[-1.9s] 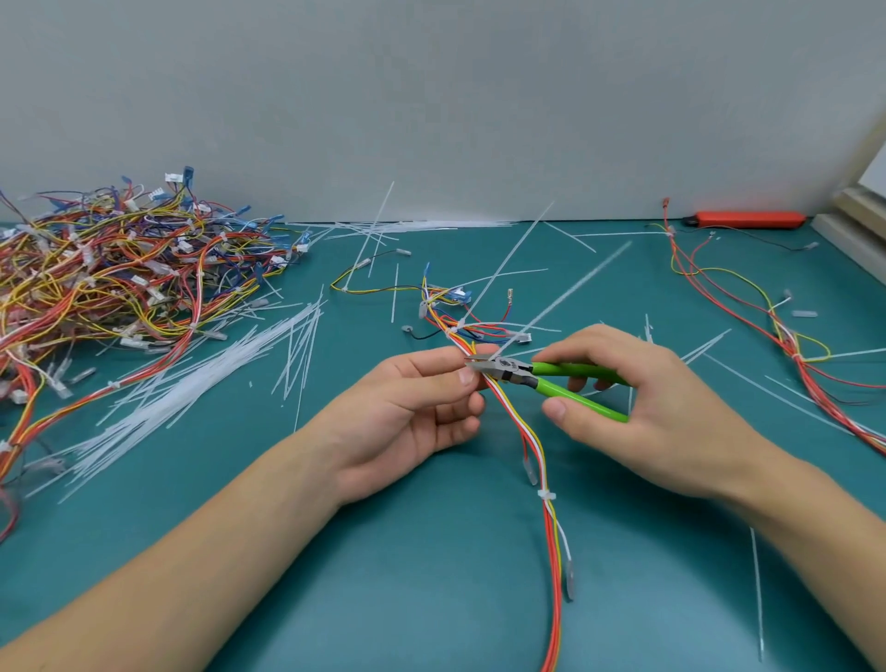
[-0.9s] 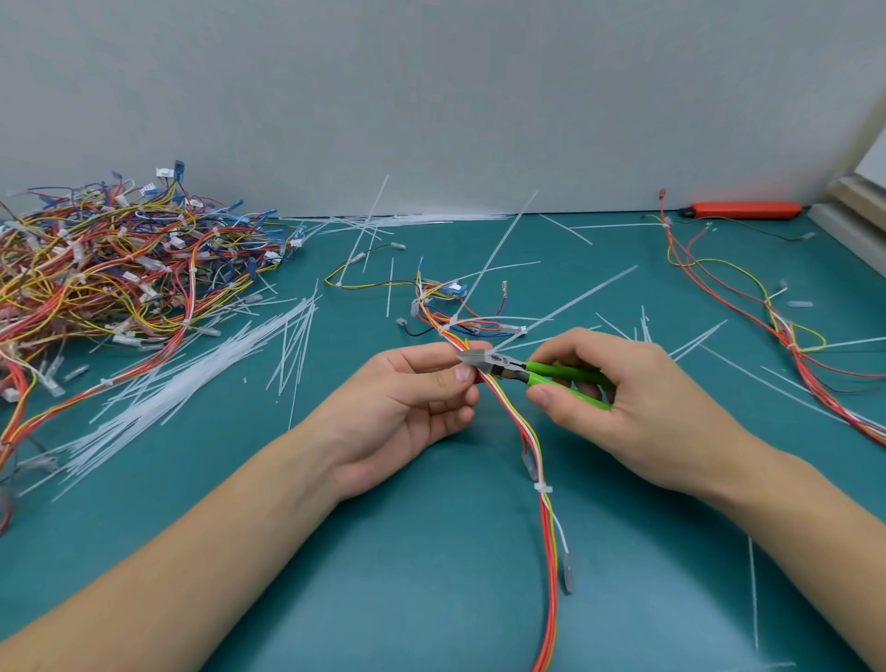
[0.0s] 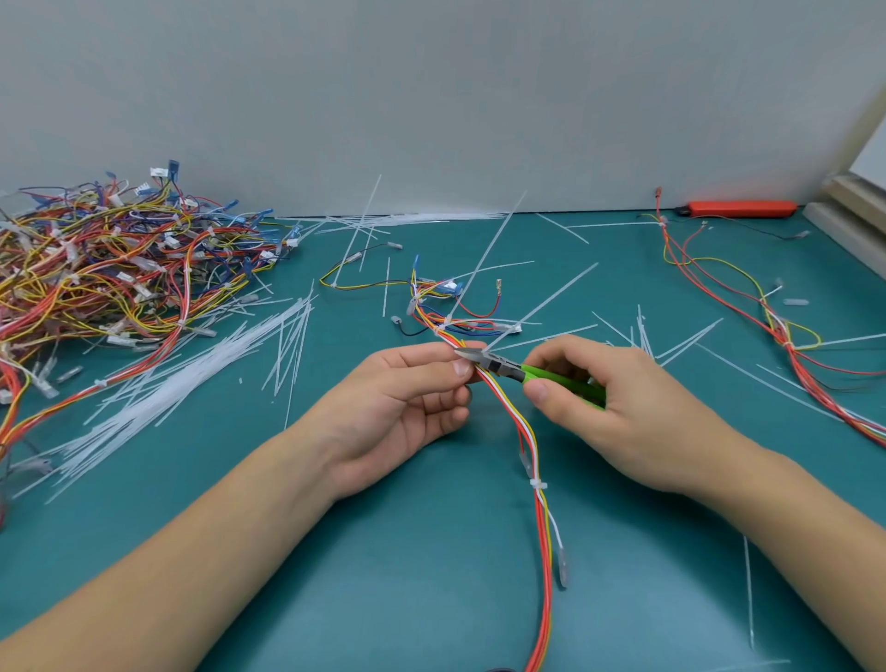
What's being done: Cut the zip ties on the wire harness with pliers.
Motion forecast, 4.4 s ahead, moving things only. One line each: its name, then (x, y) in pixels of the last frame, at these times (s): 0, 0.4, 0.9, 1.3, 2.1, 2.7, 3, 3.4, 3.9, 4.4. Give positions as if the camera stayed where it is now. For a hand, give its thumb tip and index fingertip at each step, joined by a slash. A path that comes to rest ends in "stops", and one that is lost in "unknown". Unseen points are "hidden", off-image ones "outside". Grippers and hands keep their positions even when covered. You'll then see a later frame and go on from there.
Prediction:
right hand: (529, 385)/(529, 391) (531, 381)/(526, 388) (540, 375)/(528, 382) (531, 391)/(527, 374) (533, 384)/(522, 372) (530, 393)/(520, 362) (533, 390)/(521, 365) (530, 390)/(538, 382) (532, 397)/(522, 361) (528, 386)/(532, 371)

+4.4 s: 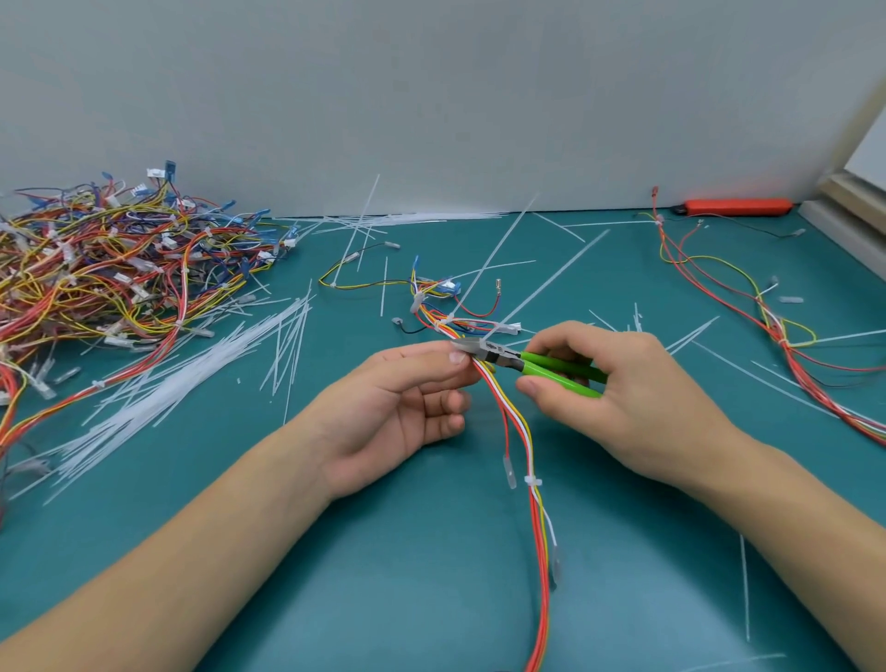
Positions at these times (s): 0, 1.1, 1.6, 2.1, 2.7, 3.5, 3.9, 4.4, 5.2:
red, yellow and white wire harness: (515, 416) (493, 414) (484, 420) (481, 420) (478, 424) (480, 421) (479, 418) (483, 420) (487, 422)
left hand: (468, 365)/(491, 362) (466, 358)/(481, 358) (464, 361)/(482, 361) (464, 362)/(474, 363) (464, 363)/(478, 362) (461, 364)/(476, 362) (462, 360)/(479, 357) (463, 363)/(471, 368) (464, 365)/(479, 363)
right hand: (525, 384)/(529, 370) (517, 386)/(524, 364) (520, 389)/(514, 353) (519, 389)/(524, 368) (519, 389)/(517, 366) (515, 389)/(514, 353) (515, 385)/(526, 364) (515, 388)/(514, 352) (515, 390)/(514, 354)

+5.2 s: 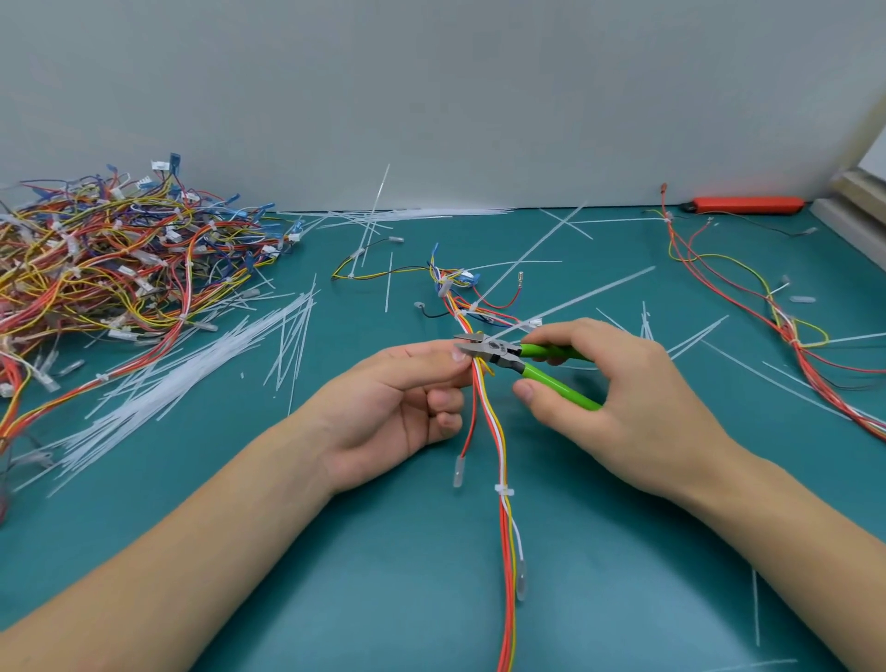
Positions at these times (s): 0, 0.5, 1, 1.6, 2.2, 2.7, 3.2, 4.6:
right hand: (522, 388)/(521, 351) (523, 389)/(537, 383) (527, 388)/(518, 359) (525, 387)/(524, 372) (527, 385)/(525, 367) (526, 387)/(521, 354) (521, 384)/(530, 376) (513, 388)/(529, 387)

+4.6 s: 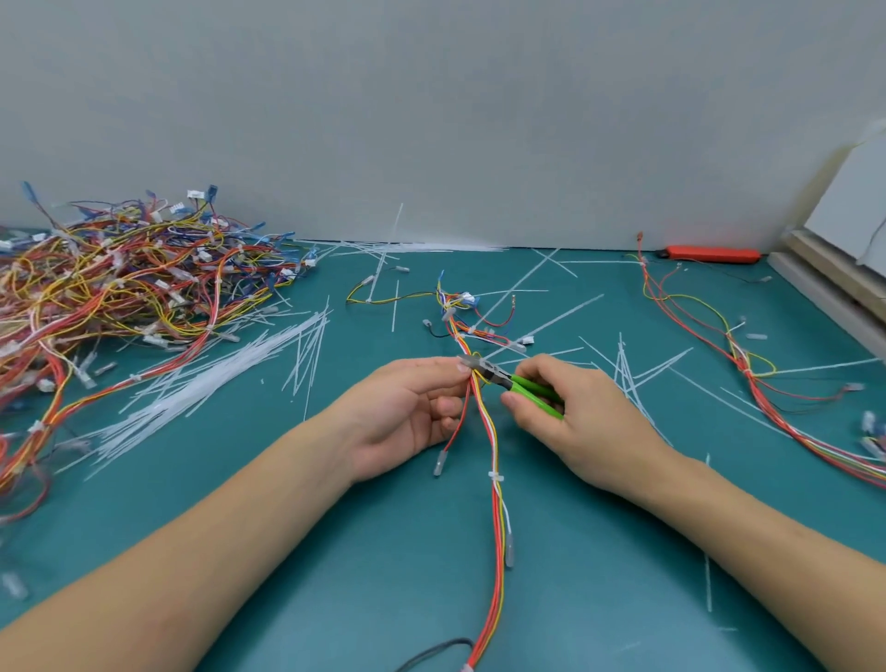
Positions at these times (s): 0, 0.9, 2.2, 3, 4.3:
right hand: (505, 397)/(518, 399) (510, 399)/(520, 396) (507, 397)/(515, 389) (510, 395)/(508, 379) (506, 398)/(519, 395)

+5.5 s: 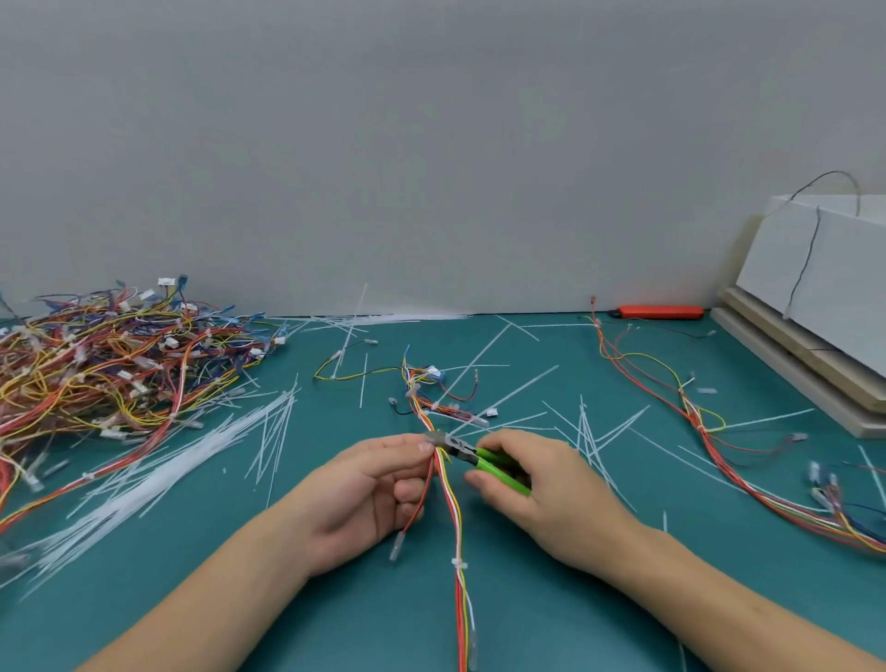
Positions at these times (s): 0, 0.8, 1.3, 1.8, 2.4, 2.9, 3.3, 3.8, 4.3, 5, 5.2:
left hand: (437, 451)/(445, 454) (442, 451)/(447, 452) (440, 453)/(453, 451) (443, 454)/(449, 452) (439, 453)/(452, 451) stops
right hand: (471, 475)/(479, 467) (471, 470)/(484, 463) (474, 472)/(486, 470) (472, 473)/(484, 469) (473, 475)/(475, 456) (473, 476)/(474, 453) (470, 470)/(485, 465) (469, 473)/(484, 468) (470, 473)/(475, 462) (474, 479)/(491, 477) (470, 478)/(464, 443)

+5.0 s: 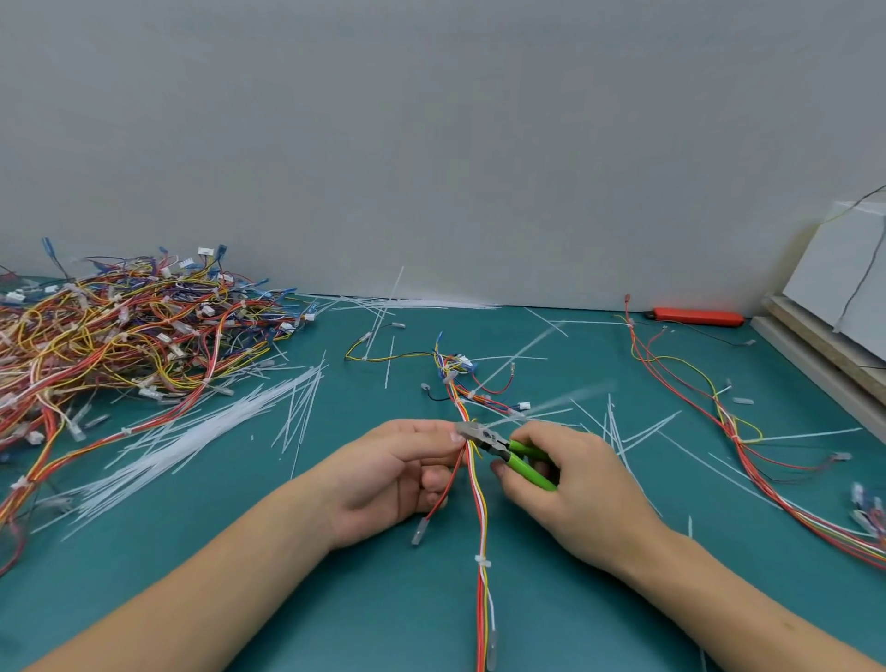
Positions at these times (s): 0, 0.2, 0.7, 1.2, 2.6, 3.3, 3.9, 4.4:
right hand: (498, 468)/(514, 468) (494, 467)/(489, 432) (494, 468)/(500, 458) (495, 469)/(499, 458) (493, 466)/(488, 438) (494, 465)/(490, 432) (491, 464)/(492, 431) (494, 460)/(524, 473)

